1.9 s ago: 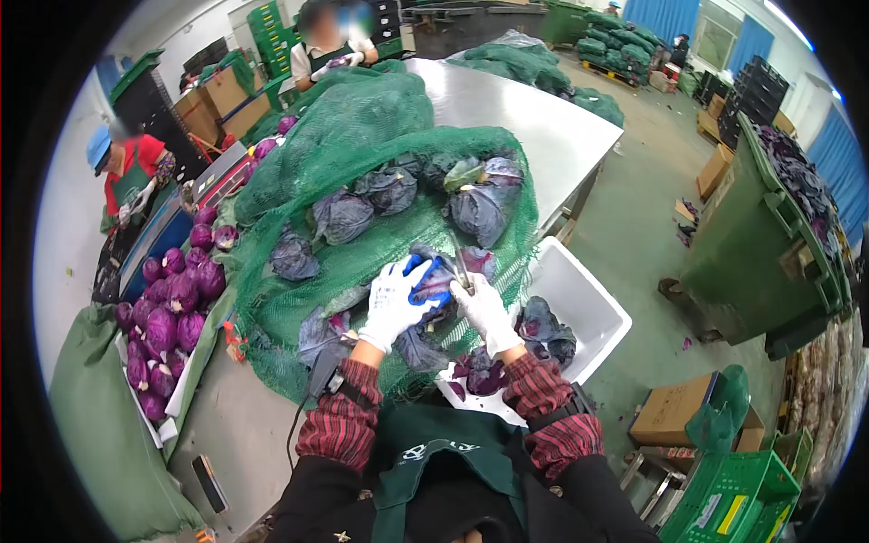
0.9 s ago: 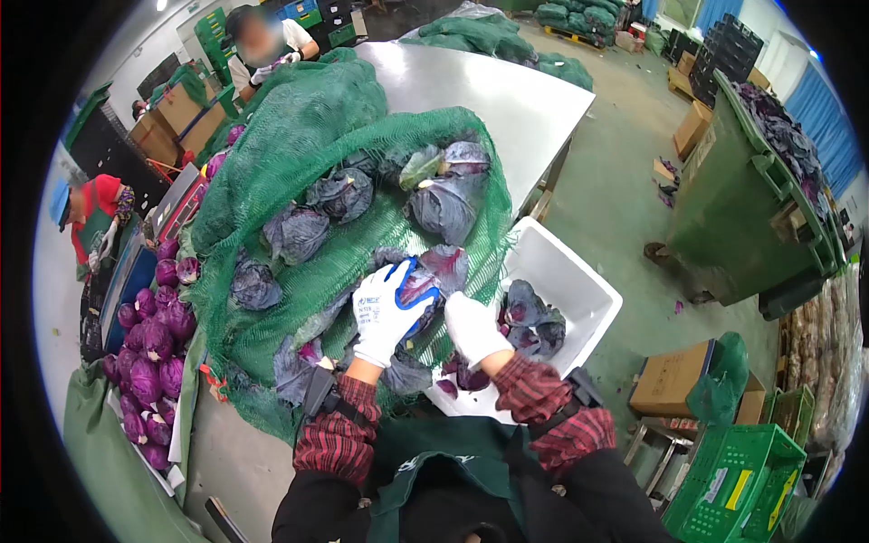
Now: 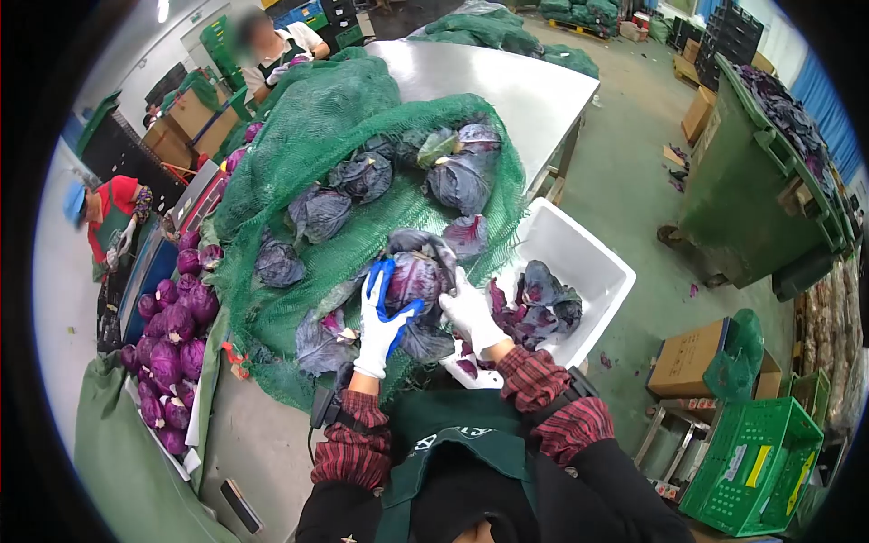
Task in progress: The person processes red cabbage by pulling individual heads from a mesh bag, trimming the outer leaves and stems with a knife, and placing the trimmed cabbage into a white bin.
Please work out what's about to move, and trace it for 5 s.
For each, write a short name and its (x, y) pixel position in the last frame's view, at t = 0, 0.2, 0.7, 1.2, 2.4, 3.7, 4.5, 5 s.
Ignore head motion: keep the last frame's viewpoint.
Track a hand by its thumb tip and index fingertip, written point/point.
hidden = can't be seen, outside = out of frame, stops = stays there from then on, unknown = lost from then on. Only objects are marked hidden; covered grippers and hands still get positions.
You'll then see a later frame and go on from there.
knife: (445, 267) (447, 256) (446, 262) (445, 269) (461, 291) (499, 245) (479, 243) (465, 242)
red cabbage head: (413, 282) (414, 274) (428, 271) (417, 276) (415, 277) (408, 299) (412, 288) (416, 290)
blue-gray cabbage leaf: (424, 244) (417, 223) (561, 256) (541, 275) (541, 275) hidden hidden hidden
left hand: (417, 303)/(387, 262) (415, 294)/(384, 254) (431, 299)/(401, 257) (403, 262)/(396, 241) (403, 263)/(393, 244) (397, 305)/(384, 277) (406, 280)/(401, 261) (399, 283)/(398, 265)
right hand: (449, 294)/(460, 272) (443, 291)/(452, 255) (536, 274)/(531, 285) (443, 294)/(445, 266) (476, 314)/(477, 300) (486, 258)/(491, 269) (433, 302)/(435, 274) (461, 264)/(460, 277)

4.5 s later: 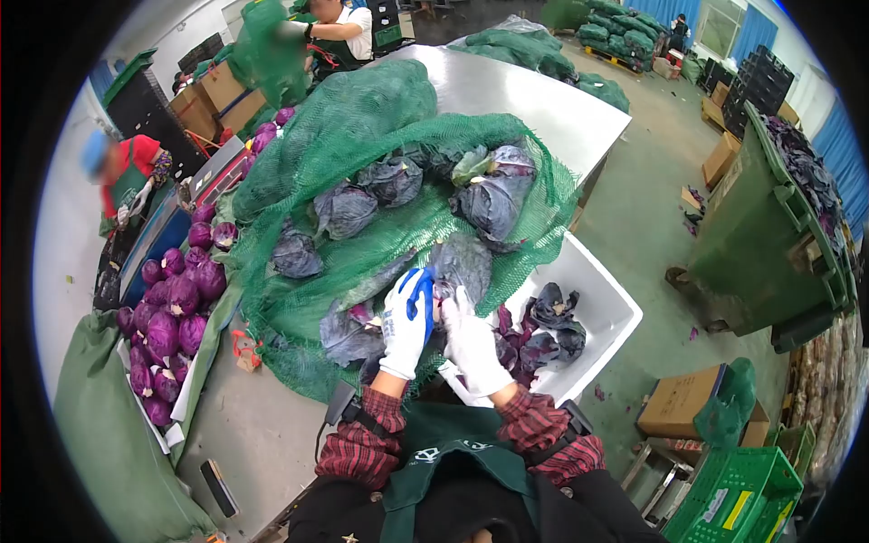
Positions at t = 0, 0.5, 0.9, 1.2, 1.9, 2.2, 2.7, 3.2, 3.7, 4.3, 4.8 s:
knife: (501, 265) (488, 262) (460, 268) (432, 274) (473, 297) (444, 299) (445, 288) (460, 270) (477, 274) (495, 279) (474, 274)
red cabbage head: (433, 301) (437, 304) (436, 304) (439, 304) (420, 297) (413, 294) (419, 293) (431, 299) (416, 305) (428, 297) (442, 299)
left hand: (429, 292)/(426, 272) (421, 294)/(422, 276) (436, 297)/(422, 273) (440, 295)/(426, 273) (420, 284)/(416, 265) (401, 267)/(407, 254) (408, 274)/(408, 260) (424, 288)/(418, 269) (402, 298)/(397, 276) (419, 302)/(408, 265) (443, 299)/(435, 267)
right hand: (450, 317)/(457, 290) (481, 283)/(478, 295) (472, 303)/(487, 276) (451, 295)/(464, 285) (486, 311)/(487, 308) (460, 319)/(468, 315) (459, 319)/(460, 297) (456, 301)/(459, 310) (456, 299)/(475, 286) (486, 297)/(485, 295) (457, 302)/(466, 274)

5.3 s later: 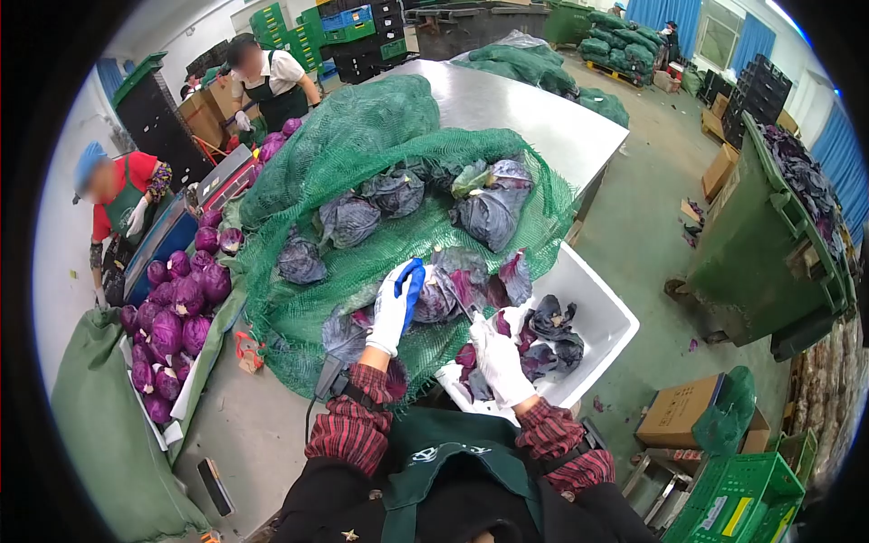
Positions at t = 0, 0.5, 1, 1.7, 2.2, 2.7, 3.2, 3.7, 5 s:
knife: (460, 301) (470, 336) (447, 284) (502, 263) (497, 268) (493, 273) (488, 279) (500, 253) (464, 286)
red cabbage head: (432, 293) (430, 292) (437, 300) (437, 316) (432, 313) (434, 314) (426, 314) (447, 305) (439, 315)
left hand: (419, 273)/(418, 262) (417, 272)/(416, 261) (437, 287)/(426, 267) (440, 310)/(433, 278) (428, 307)/(418, 284) (426, 305)/(416, 284) (423, 334)/(421, 293) (426, 323)/(419, 285) (449, 337)/(440, 288)
right hand: (470, 328)/(477, 315) (475, 350)/(483, 339) (456, 303)/(464, 298) (490, 276)/(494, 289) (472, 298)/(475, 293) (472, 288)/(474, 295) (477, 292)/(477, 303) (479, 274)/(492, 278) (446, 305)/(460, 291)

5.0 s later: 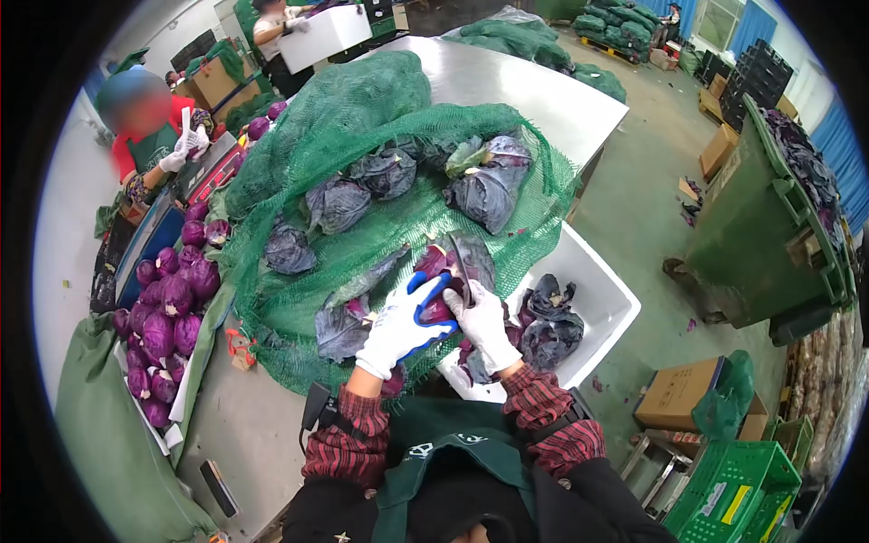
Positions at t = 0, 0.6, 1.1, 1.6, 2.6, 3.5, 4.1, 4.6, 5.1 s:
knife: (462, 271) (451, 287) (443, 298) (519, 256) (498, 243) (462, 279) (455, 293) (446, 290) hidden
red cabbage head: (436, 304) (420, 305) (429, 308) (415, 304) (412, 307) (434, 295) (434, 293) (437, 293) (441, 309)
left hand: (447, 328)/(436, 276) (398, 293)/(404, 278) (442, 330)/(427, 282) (412, 310)/(402, 273) (385, 307)/(432, 297) (436, 303)/(423, 256) (432, 300)/(428, 256) (440, 310)/(432, 259) (453, 332)/(436, 280)
right hand: (443, 294)/(457, 277) (481, 298)/(504, 273) (450, 323)/(458, 298) (491, 291)/(515, 270) (470, 277)/(466, 260) (482, 308)/(479, 284) (477, 314)/(476, 297) (459, 314)/(463, 294) (486, 260)/(482, 281)

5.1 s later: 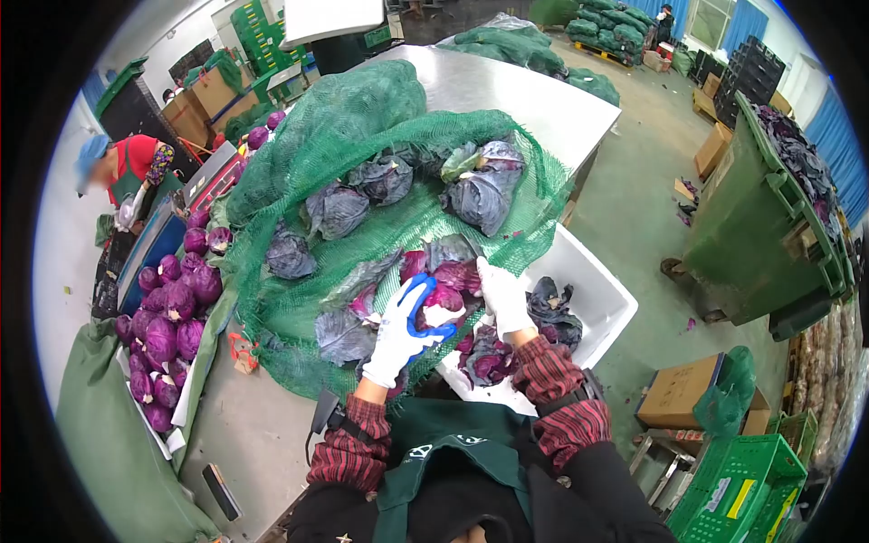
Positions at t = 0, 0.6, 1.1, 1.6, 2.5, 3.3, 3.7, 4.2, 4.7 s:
knife: hidden hidden hidden hidden hidden hidden (566, 285) (548, 248) (561, 198)
red cabbage head: (439, 308) (431, 305) (442, 302) (436, 305) (425, 322) (208, 299) (139, 286) hidden hidden
cupped purple cabbage leaf: (382, 377) (382, 377) (382, 377) (382, 377) (382, 377) (382, 377) (382, 377) (369, 355) (274, 268)
bunch of cabbage leaves: (451, 263) (451, 263) (451, 263) (451, 263) (451, 263) (429, 278) (539, 316) (516, 323) (516, 323)
left hand: (451, 330)/(433, 281) (447, 324)/(418, 273) (460, 323)/(443, 278) (450, 325)/(425, 278) (428, 345)/(408, 303) (183, 308)/(206, 283) (155, 281)/(166, 273) (369, 356)/(375, 335) (270, 268)/(263, 251)
right hand: (482, 262)/(479, 282) (458, 308)/(460, 291) (464, 296)/(470, 280) (479, 273)/(480, 282) (453, 290)/(467, 267) (443, 280)/(459, 267) (553, 318)/(564, 312) (537, 263)/(546, 252) (536, 207)/(544, 218)

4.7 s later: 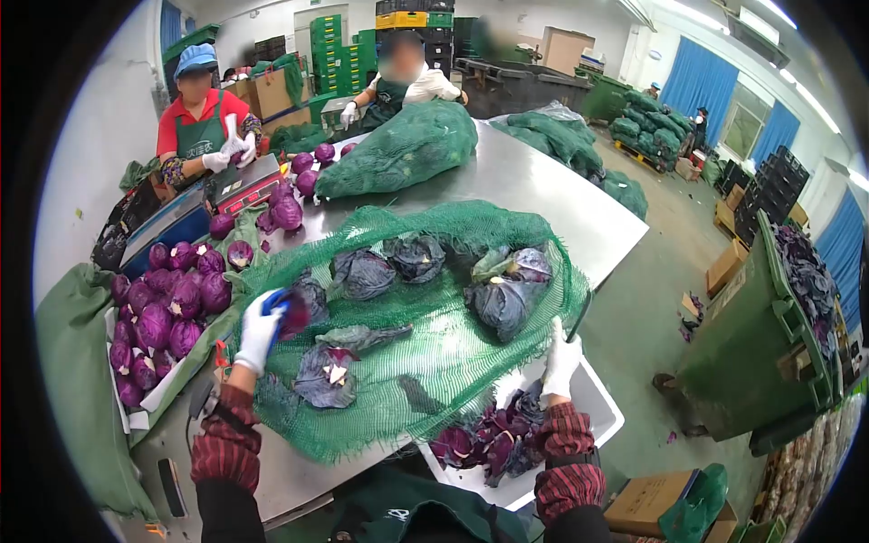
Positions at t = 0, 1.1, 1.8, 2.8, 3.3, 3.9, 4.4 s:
knife: (578, 318) (496, 366) (413, 368) (447, 388) (463, 396) (452, 382) (444, 370)
leafy red cabbage head: (502, 304) (502, 304) (374, 393) (433, 388) (423, 393) (425, 389) (412, 378)
open green mesh bag: (407, 322) (377, 324) stops
left hand: (288, 312)/(285, 292) (342, 349)/(345, 327) (377, 417)/(359, 370) (427, 394)/(428, 363) (437, 392)/(426, 358) (440, 385)/(429, 353) (408, 385)/(397, 346)
right hand: (554, 322)/(558, 333) (482, 391)/(493, 387) (383, 394)/(400, 394) (530, 408)/(536, 407) (463, 423)/(467, 422) (449, 410)/(451, 411) (448, 389)/(464, 368)

